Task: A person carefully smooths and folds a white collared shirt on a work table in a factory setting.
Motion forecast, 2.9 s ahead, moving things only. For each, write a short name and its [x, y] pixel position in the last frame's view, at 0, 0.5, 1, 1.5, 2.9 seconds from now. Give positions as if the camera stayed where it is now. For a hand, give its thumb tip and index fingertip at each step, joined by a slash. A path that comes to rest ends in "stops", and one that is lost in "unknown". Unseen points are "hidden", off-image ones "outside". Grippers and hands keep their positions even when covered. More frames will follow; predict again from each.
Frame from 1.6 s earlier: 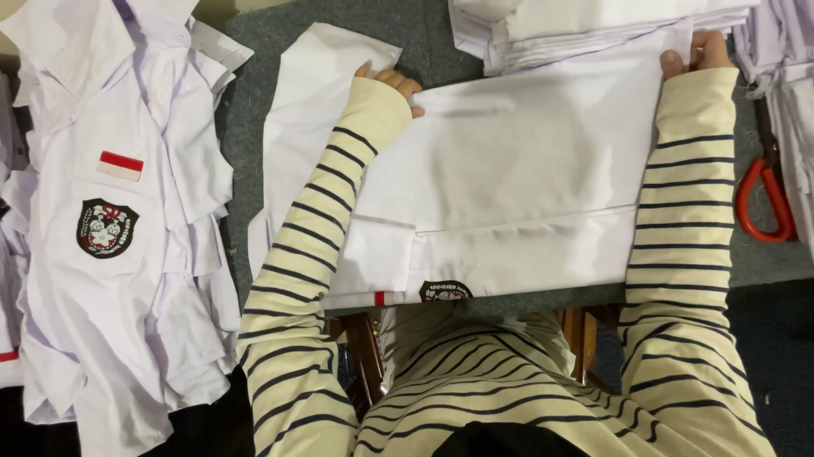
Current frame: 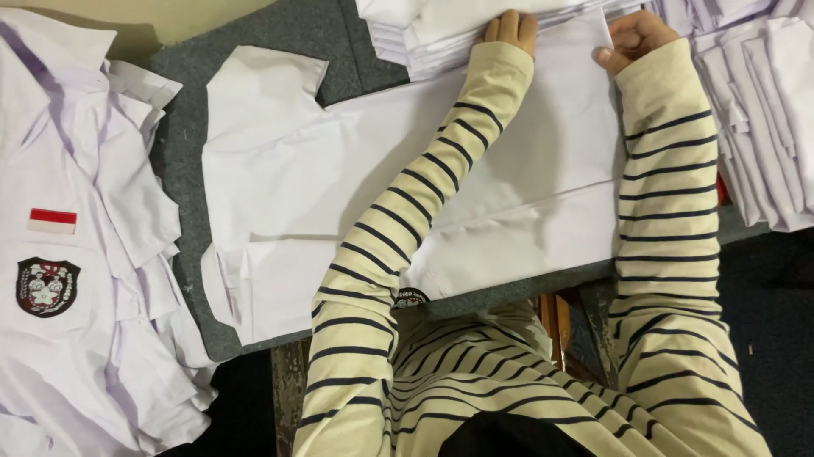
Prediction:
white collared shirt: [420, 197] [417, 198] [414, 195] [407, 193] [397, 203]
left hand: [520, 42]/[526, 29] [546, 48]/[555, 11] [547, 42]/outside [543, 71]/[557, 40] [266, 193]/[235, 173]
right hand: [598, 45]/[608, 40] [589, 101]/[593, 80] [589, 112]/[606, 106] [565, 105]/[577, 78] [505, 115]/[517, 77]

